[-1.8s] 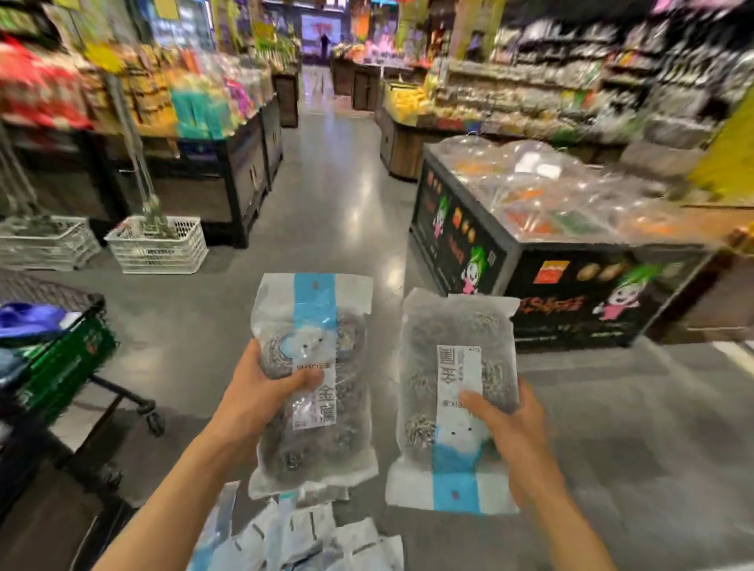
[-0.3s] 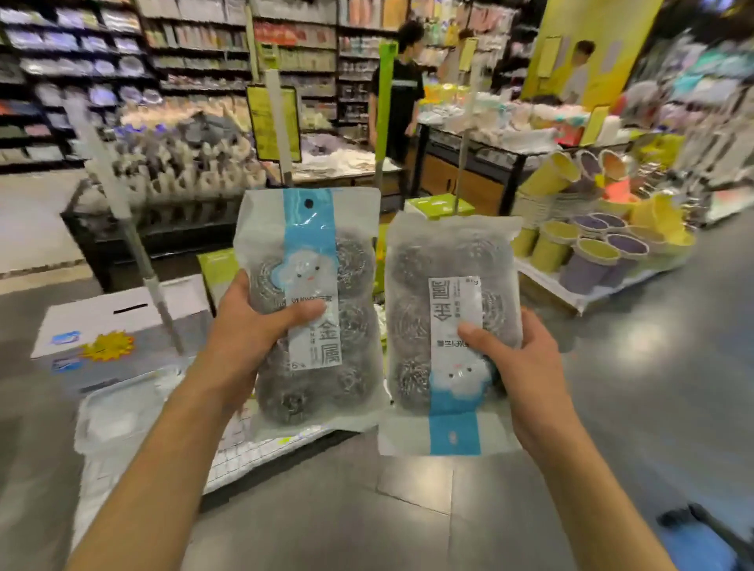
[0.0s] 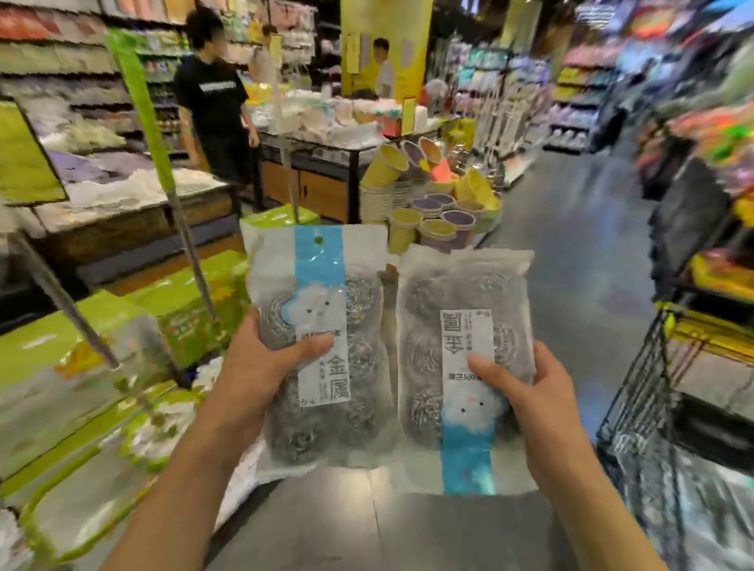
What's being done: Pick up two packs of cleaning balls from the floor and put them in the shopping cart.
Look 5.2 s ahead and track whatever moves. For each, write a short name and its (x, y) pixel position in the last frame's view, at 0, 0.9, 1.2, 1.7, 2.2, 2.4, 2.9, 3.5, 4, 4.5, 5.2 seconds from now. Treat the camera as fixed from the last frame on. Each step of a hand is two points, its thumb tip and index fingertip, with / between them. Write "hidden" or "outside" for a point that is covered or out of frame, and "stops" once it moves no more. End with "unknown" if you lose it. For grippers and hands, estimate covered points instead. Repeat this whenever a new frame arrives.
pack of steel cleaning balls: (320, 351) (687, 304) outside outside outside outside outside outside hidden hidden hidden
pack of steel cleaning balls: (463, 369) outside outside outside outside outside outside outside hidden hidden hidden
left hand: (332, 345)/(304, 304) (708, 292)/(700, 271) outside outside outside outside outside outside outside unknown
right hand: (472, 362)/(487, 347) outside outside outside outside outside outside outside outside unknown

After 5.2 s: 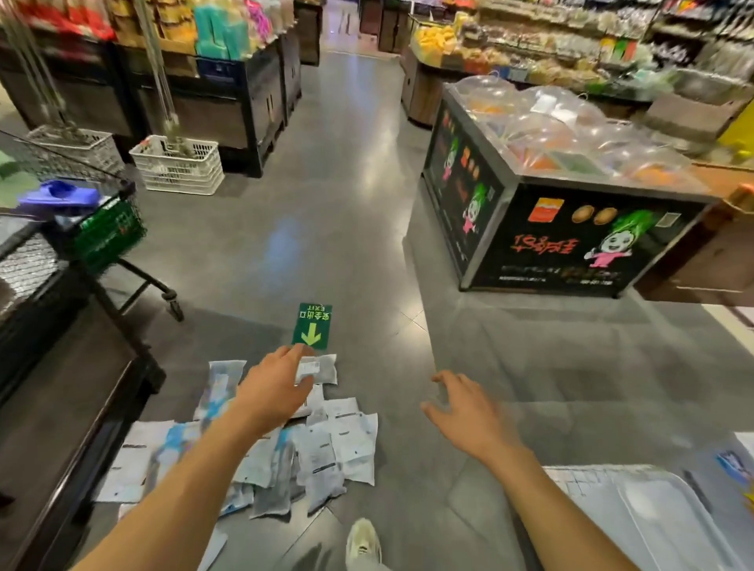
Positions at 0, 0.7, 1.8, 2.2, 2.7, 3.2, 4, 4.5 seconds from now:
pack of steel cleaning balls: (318, 464) (318, 464) (322, 458) (324, 386) (368, 205) (471, 165) hidden hidden
pack of steel cleaning balls: (348, 430) (348, 430) (359, 424) (387, 386) (457, 232) (569, 256) hidden hidden
left hand: (313, 373)/(310, 350) (324, 394)/(323, 383) (322, 443)/(323, 437) (321, 382)/(314, 378) (353, 212)/(353, 200) (459, 151)/(475, 152) unknown
right hand: (421, 404)/(431, 382) (358, 393)/(365, 385) (352, 418)/(358, 412) (379, 378)/(388, 367) (455, 219)/(467, 205) (580, 223)/(613, 220) unknown

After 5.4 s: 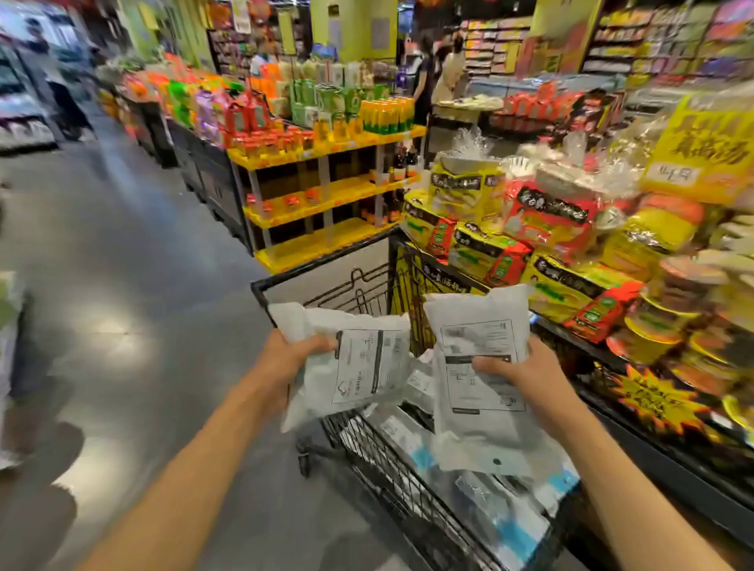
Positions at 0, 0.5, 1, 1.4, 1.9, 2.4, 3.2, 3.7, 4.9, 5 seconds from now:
pack of steel cleaning balls: (348, 363) (434, 310) (411, 384) (402, 416) (399, 400) hidden hidden hidden hidden hidden
pack of steel cleaning balls: (485, 379) (540, 376) (492, 455) (476, 493) (484, 470) (484, 470) hidden hidden hidden hidden
left hand: (341, 345)/(334, 325) (431, 300)/(435, 297) (410, 369)/(415, 378) (405, 401)/(403, 411) (418, 384)/(428, 363) (562, 370)/(595, 338) unknown
right hand: (474, 364)/(485, 342) (526, 370)/(548, 351) (483, 443)/(498, 429) (459, 472)/(479, 464) (480, 433)/(508, 417) (608, 415)/(667, 400) unknown

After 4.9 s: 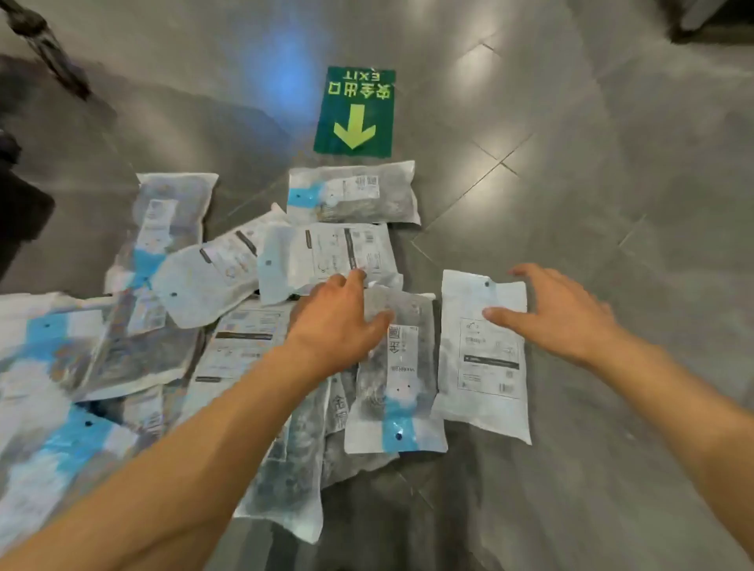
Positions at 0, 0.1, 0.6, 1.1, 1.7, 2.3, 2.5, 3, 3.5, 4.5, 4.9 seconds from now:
pack of steel cleaning balls: (397, 371) (397, 371) (398, 369) (431, 311) hidden hidden hidden hidden hidden hidden hidden
pack of steel cleaning balls: (484, 356) (484, 356) (482, 368) (640, 290) hidden hidden hidden hidden hidden hidden hidden
left hand: (389, 310)/(360, 278) (398, 320)/(368, 292) (410, 333)/(374, 323) (411, 222)/(374, 186) unknown
right hand: (482, 308)/(508, 269) (482, 319)/(509, 284) (471, 349)/(486, 353) (643, 261)/(642, 238) unknown

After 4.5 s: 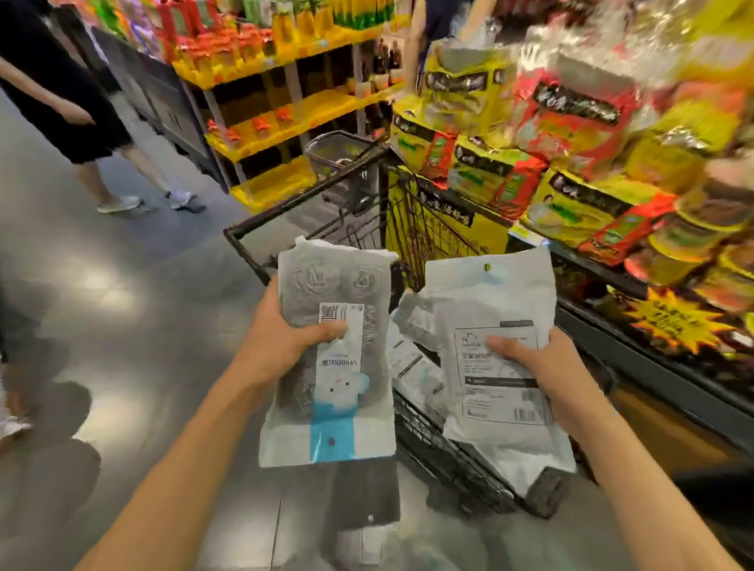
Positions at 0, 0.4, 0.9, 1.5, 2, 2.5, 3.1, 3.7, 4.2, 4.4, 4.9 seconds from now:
pack of steel cleaning balls: (332, 351) (419, 274) (427, 305) (442, 310) hidden hidden hidden hidden hidden hidden hidden
pack of steel cleaning balls: (497, 359) (552, 363) (528, 397) (530, 398) (530, 398) hidden hidden hidden hidden hidden hidden
left hand: (343, 331)/(315, 279) (434, 268)/(436, 233) (438, 312)/(460, 301) (472, 303)/(491, 292) (719, 414)/outside outside unknown
right hand: (487, 341)/(492, 322) (529, 313)/(547, 296) (507, 360)/(524, 348) (527, 352)/(554, 341) outside unknown

